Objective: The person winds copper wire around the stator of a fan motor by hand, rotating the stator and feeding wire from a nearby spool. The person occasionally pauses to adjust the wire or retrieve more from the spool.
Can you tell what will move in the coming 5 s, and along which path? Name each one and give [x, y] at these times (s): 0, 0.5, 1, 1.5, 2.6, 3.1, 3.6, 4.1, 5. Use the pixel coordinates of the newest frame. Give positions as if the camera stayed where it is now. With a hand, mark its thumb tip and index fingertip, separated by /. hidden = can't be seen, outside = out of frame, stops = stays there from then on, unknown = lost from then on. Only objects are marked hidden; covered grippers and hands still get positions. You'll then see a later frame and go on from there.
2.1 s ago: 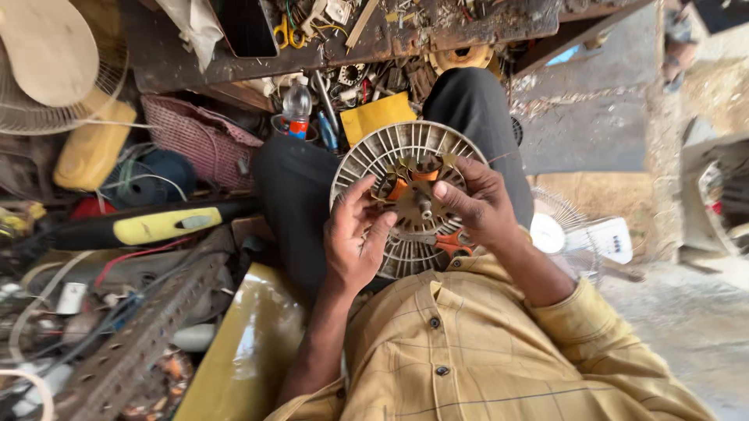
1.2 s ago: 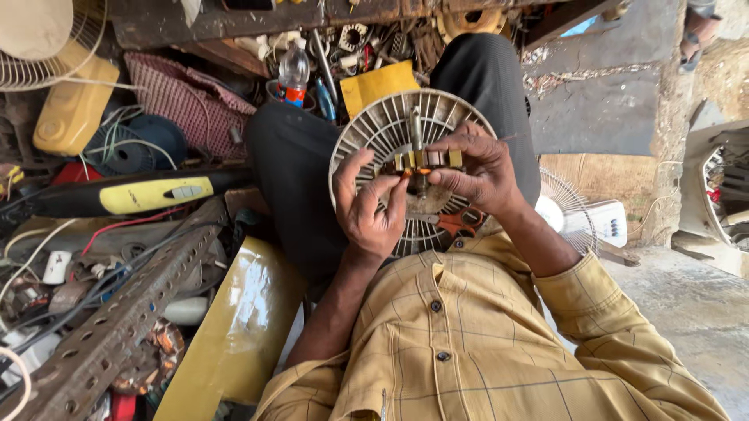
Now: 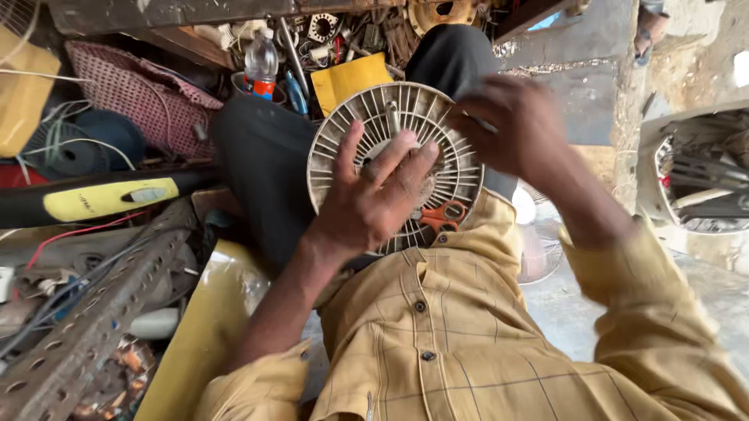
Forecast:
fan motor stator with copper coils: [398, 161] [412, 162] [400, 165] [394, 167] [414, 151] [416, 154] [417, 147] [419, 146] [422, 144]
thin copper wire: [445, 126] [456, 185] [414, 199] hidden [431, 129] [437, 124] [441, 118] [432, 119] [414, 121]
left hand: [414, 190]/[417, 173] [412, 169]/[413, 160] [419, 131]/[419, 116] [423, 123]/[418, 115] [407, 173]/[413, 166] [412, 179]/[406, 174] [425, 175]/[409, 175] [446, 144]/[444, 135] [417, 154]/[410, 144]
right hand: [448, 124]/[453, 120] [441, 179]/[436, 172] [438, 190]/[439, 188] [426, 142]/[425, 134] [441, 122]/[439, 116] [443, 119]/[441, 114] [440, 113]/[442, 112] [421, 102]/[417, 86] [416, 110]/[416, 98]

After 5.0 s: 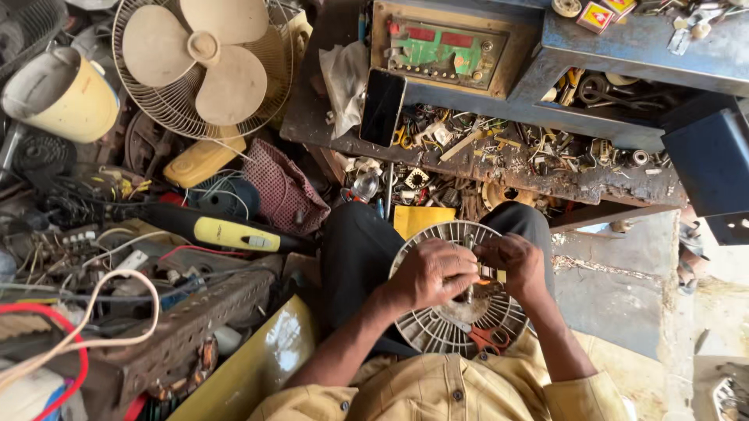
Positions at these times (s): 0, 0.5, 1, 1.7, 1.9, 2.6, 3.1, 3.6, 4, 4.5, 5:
fan motor stator with copper coils: [480, 277] [467, 275] [478, 276] [467, 270] [467, 267] [468, 273] [465, 285] [472, 284] [462, 279] [465, 278] [467, 282]
thin copper wire: [477, 257] [480, 245] [505, 276] [461, 240] [461, 239] [467, 231] [476, 248] [485, 266] [466, 299] [486, 245] [483, 247]
left hand: [476, 281]/[471, 272] [490, 252]/[479, 247] [473, 293]/[472, 291] [432, 236]/[423, 217] [435, 236]/[425, 215] [462, 230]/[454, 219] [458, 257]/[462, 252] [465, 302]/[462, 295] [477, 265]/[480, 259] [488, 252]/[473, 245] [466, 274]/[466, 273]
right hand: [479, 251]/[482, 243] [485, 245]/[483, 238] [508, 282]/[506, 276] [478, 242]/[482, 234] [478, 241]/[481, 231] [480, 236]/[484, 231] [492, 328]/[484, 317] [488, 269]/[489, 264] [476, 311]/[481, 313] [494, 243]/[494, 245] [497, 244]/[498, 242]

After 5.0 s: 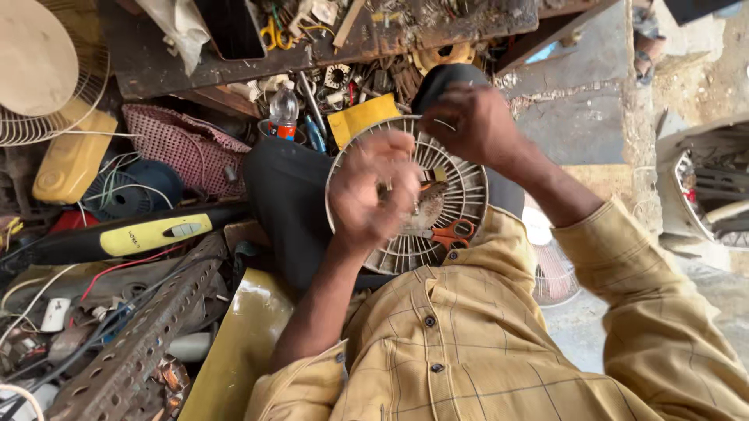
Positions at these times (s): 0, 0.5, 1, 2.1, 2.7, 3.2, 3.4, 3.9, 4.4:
thin copper wire: [423, 134] [450, 150] [438, 216] [449, 167] [426, 187] [440, 150] [438, 149] [433, 149] [460, 164]
left hand: [409, 178]/[410, 176] [416, 206]/[417, 197] [411, 166]/[405, 151] [420, 201]/[430, 188] [416, 149]/[419, 143] [429, 195]/[425, 185] [424, 134]/[418, 129] [421, 191]/[414, 192] [421, 194]/[413, 194]
right hand: [436, 126]/[436, 122] [453, 158]/[455, 151] [442, 211]/[450, 210] [458, 165]/[456, 158] [443, 195]/[440, 188] [443, 145]/[443, 138] [443, 121]/[442, 117] [442, 143]/[443, 141] [452, 179]/[447, 174]

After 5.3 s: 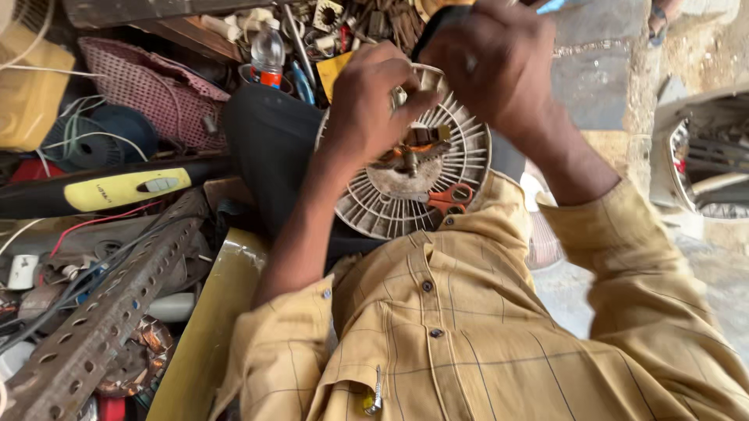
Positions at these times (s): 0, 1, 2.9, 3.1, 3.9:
thin copper wire: [426, 84] [441, 115] hidden hidden [421, 172]
left hand: [423, 103]/[406, 103] [417, 172]/[412, 154] [411, 159]/[414, 150] [412, 159]/[419, 149] [399, 100]/[398, 95]
right hand: [435, 96]/[444, 82] [448, 112]/[453, 108] unknown

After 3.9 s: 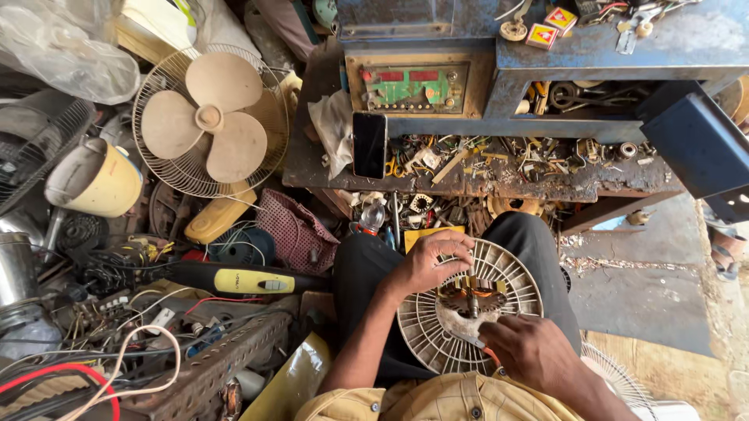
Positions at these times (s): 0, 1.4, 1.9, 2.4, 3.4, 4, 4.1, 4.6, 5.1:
thin copper wire: [480, 327] hidden [500, 303] [513, 257] [530, 309] [486, 243] [480, 240] [491, 281] [493, 278]
left hand: [468, 265]/[468, 261] [456, 287]/[454, 281] [476, 292]/[469, 284] [477, 293]/[471, 281] [472, 290]/[473, 285] [495, 222]/[495, 219] [491, 217]/[490, 214] [475, 298]/[475, 289] [493, 267]/[482, 261]
right hand: [490, 342]/[486, 330] outside [510, 303]/[507, 270] [527, 249]/[528, 244] [543, 311]/[539, 305] [503, 292]/[493, 262] [497, 291]/[481, 270] [504, 281]/[495, 279] [505, 250]/[503, 250]

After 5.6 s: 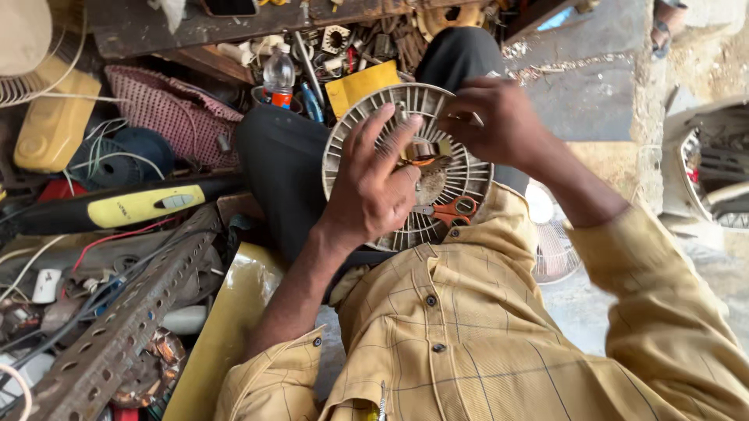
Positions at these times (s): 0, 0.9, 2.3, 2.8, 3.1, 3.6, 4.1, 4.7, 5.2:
fan motor stator with copper coils: [420, 154] [423, 156] [423, 156] [424, 156] [416, 158] [424, 157] [413, 161] [405, 161] [416, 158]
thin copper wire: [438, 126] [476, 117] [443, 118] [464, 145] [433, 80] [461, 119] [422, 183] [414, 168] [429, 99]
left hand: [415, 179]/[411, 178] [432, 176]/[422, 175] [417, 176]/[406, 182] [408, 171]/[411, 145] [422, 105]/[409, 102] [422, 185]/[420, 180] [419, 143]/[421, 134] [423, 144]/[422, 138] [436, 112]/[407, 107]
right hand: [441, 115]/[441, 111] [486, 112]/[487, 106] [447, 123]/[449, 116] [457, 146]/[467, 148] [443, 69]/[448, 72] [468, 117]/[473, 111] [439, 182]/[449, 183] [431, 164]/[448, 167] [438, 104]/[441, 98]

